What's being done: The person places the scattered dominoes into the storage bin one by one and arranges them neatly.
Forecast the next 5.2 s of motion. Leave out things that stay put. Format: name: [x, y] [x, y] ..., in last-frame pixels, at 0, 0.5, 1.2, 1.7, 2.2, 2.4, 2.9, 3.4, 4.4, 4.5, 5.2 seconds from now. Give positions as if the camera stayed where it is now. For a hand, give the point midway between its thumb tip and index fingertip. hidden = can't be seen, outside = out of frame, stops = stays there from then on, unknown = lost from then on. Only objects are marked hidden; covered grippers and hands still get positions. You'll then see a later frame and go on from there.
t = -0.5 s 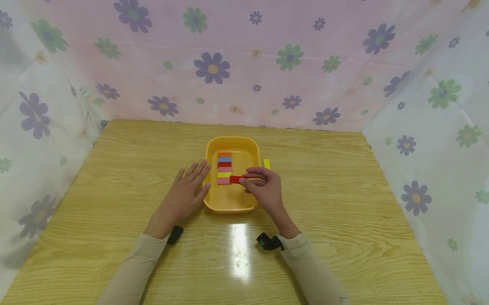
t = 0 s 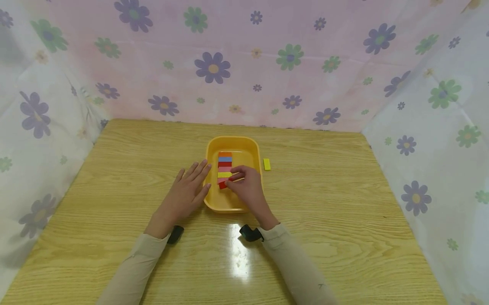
right hand: [223, 177] [226, 180] [223, 177] [225, 176] [241, 160] [253, 157] [263, 163] [260, 165] [262, 166] stops

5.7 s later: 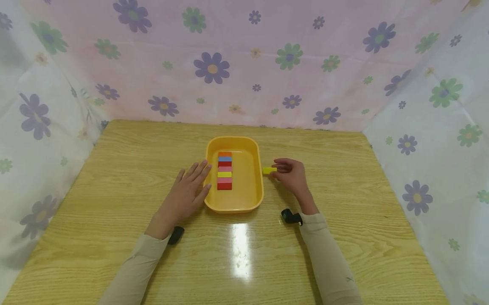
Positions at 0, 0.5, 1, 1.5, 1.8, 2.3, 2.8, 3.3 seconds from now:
yellow domino: [270, 170] [274, 164] [267, 166] [243, 173] [231, 177] [224, 187] [225, 194] [223, 193]
right hand: [267, 167] [273, 163] [266, 163] [244, 171] [231, 173] [223, 180] [226, 186] [225, 185]

